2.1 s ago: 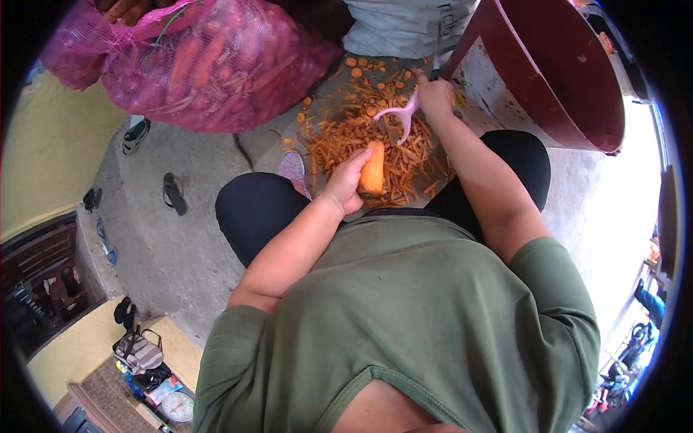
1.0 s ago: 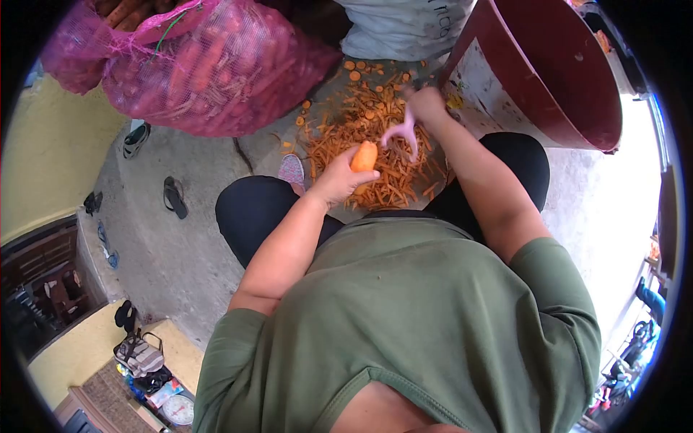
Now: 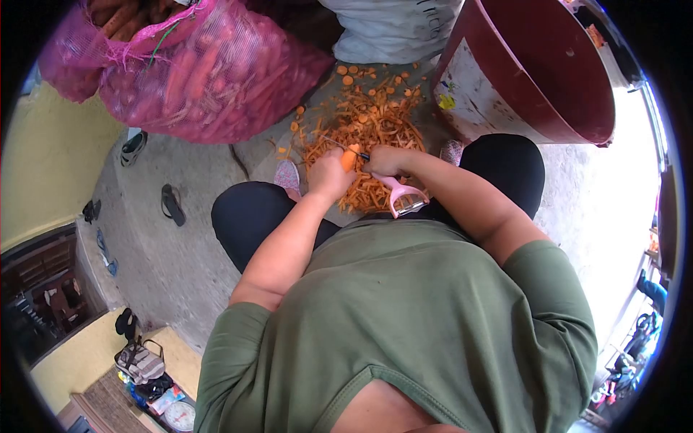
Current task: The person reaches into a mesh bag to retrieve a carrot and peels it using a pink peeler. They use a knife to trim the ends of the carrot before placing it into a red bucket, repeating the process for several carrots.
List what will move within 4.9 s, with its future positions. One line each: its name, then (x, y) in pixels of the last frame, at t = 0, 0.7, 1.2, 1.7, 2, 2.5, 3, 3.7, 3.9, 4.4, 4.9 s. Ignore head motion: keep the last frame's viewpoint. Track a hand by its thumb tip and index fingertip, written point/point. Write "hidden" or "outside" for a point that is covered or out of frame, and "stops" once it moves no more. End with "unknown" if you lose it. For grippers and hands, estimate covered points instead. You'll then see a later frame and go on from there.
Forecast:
orange carrot: (348, 160) (335, 143) (348, 162) (338, 152) (344, 156) (339, 156) (340, 147) (344, 155) (340, 148) (345, 159) (345, 158)
pink peeler: (398, 191) (401, 171) (396, 174) (420, 194) (416, 194) (420, 183) (411, 190) (414, 182) (417, 187) (431, 173) (421, 175)
black-handled knife: (351, 152) (347, 120) (355, 103) (357, 154) (355, 153) (379, 152) (342, 149) (365, 134) (347, 148) (383, 134) (369, 129)
left hand: (352, 172)/(341, 158) (325, 131)/(333, 129) (362, 177)/(357, 163) (353, 164)/(346, 155) (356, 169)/(346, 161) (356, 166)/(353, 158) (355, 160)/(353, 158) (359, 161)/(355, 145) (358, 158)/(354, 147) (360, 179)/(362, 159) (353, 162)/(356, 149)
right hand: (368, 172)/(372, 173) (348, 142)/(366, 163) (352, 138)/(354, 148) (366, 164)/(386, 165) (372, 174)/(382, 165) (389, 162)/(399, 160) (367, 160)/(379, 159) (375, 156)/(385, 154) (366, 160)/(383, 158) (389, 145)/(402, 145) (386, 145)/(400, 146)

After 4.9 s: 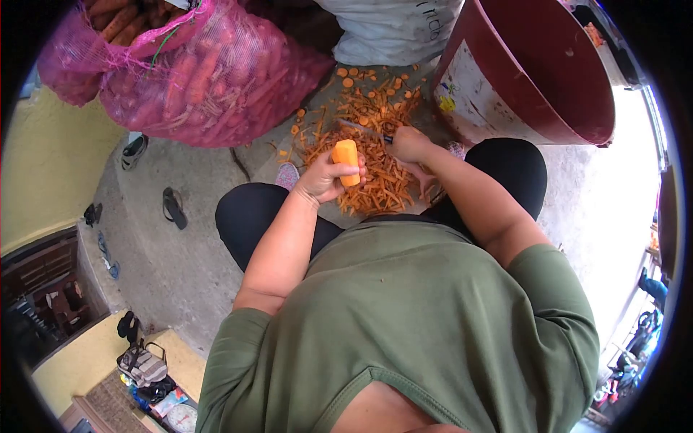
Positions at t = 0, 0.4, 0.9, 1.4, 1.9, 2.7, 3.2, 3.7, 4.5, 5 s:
orange carrot: (346, 162) (531, 4) hidden hidden hidden hidden hidden hidden hidden hidden
pink peeler: (422, 178) (425, 179) (397, 182) (398, 180) (401, 184) (375, 128) (364, 154) (381, 113) (379, 121) (365, 158)
black-handled knife: (370, 132) (378, 139) (370, 143) (342, 147) (348, 157) (388, 70) (360, 83) (408, 67) (402, 70) (365, 87)
left hand: (354, 166)/(358, 153) (489, 20)/outside outside/(151, 1) outside outside (342, 140)/(362, 145) (340, 135)/(357, 138) (337, 147)/(356, 154) (339, 147)/(356, 152) (341, 144)/(358, 149)
right hand: (388, 148)/(401, 149) (386, 151)/(398, 148) (361, 152)/(369, 155) (360, 156)/(367, 150) (371, 165)/(377, 159) (374, 79)/(386, 90) (351, 101)/(366, 113) (389, 72)/(399, 84) (384, 80)/(396, 94) (354, 106)/(367, 115)

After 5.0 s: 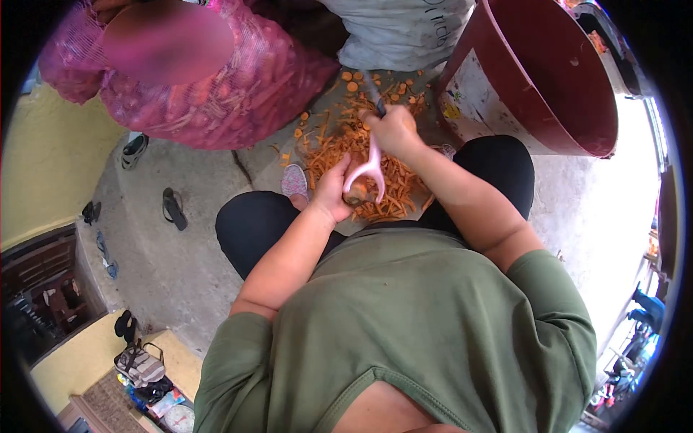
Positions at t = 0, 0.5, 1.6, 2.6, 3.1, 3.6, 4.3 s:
pink peeler: (372, 167) (377, 157) (371, 176) (371, 167) (383, 141) (372, 170) (371, 168)
black-handled knife: (375, 95) (380, 89) (366, 97) (371, 96) (398, 82) (370, 99) (372, 97)
right hand: (364, 114)/(375, 124) (375, 110)/(385, 117) (361, 122)/(375, 130) (362, 115)/(372, 129) (379, 97)/(391, 112) (360, 122)/(374, 128) (360, 118)/(374, 130)

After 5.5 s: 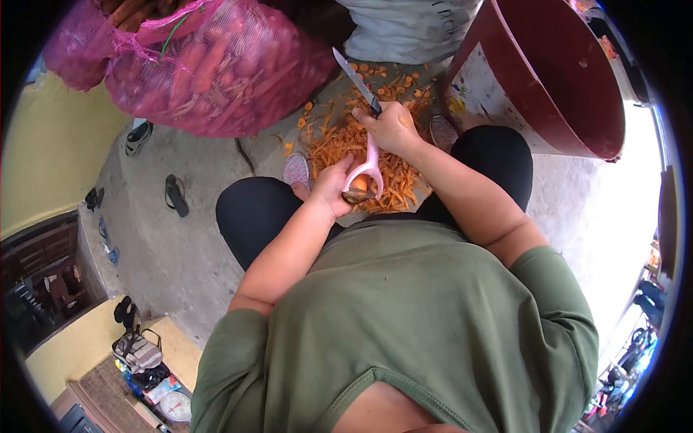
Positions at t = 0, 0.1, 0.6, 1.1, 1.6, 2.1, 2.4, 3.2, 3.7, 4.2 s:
pink peeler: (370, 166) (378, 142) (386, 122) (379, 145) (368, 168) (382, 137) (371, 165) (384, 132) (385, 139) (385, 129)
black-handled knife: (362, 88) (383, 79) (408, 63) (390, 81) (367, 93) (393, 74) (362, 90) (400, 73) (395, 82) (402, 69)
right hand: (358, 111)/(371, 116) (374, 97)/(385, 104) (392, 82)/(402, 95) (375, 97)/(387, 108) (359, 113)/(376, 125) (382, 93)/(394, 104) (358, 117)/(374, 126) (384, 87)/(397, 103) (380, 94)/(397, 108) (383, 89)/(396, 101)

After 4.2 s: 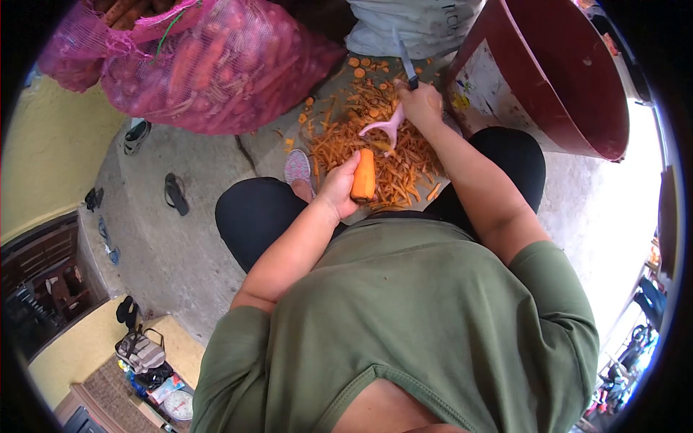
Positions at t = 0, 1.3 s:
orange carrot: (364, 175) (336, 149)
pink peeler: (390, 126) (410, 191)
black-handled knife: (407, 65) (354, 149)
left hand: (356, 152)/(371, 161) (352, 158)/(344, 151)
right hand: (389, 85)/(402, 98) (364, 168)/(391, 165)

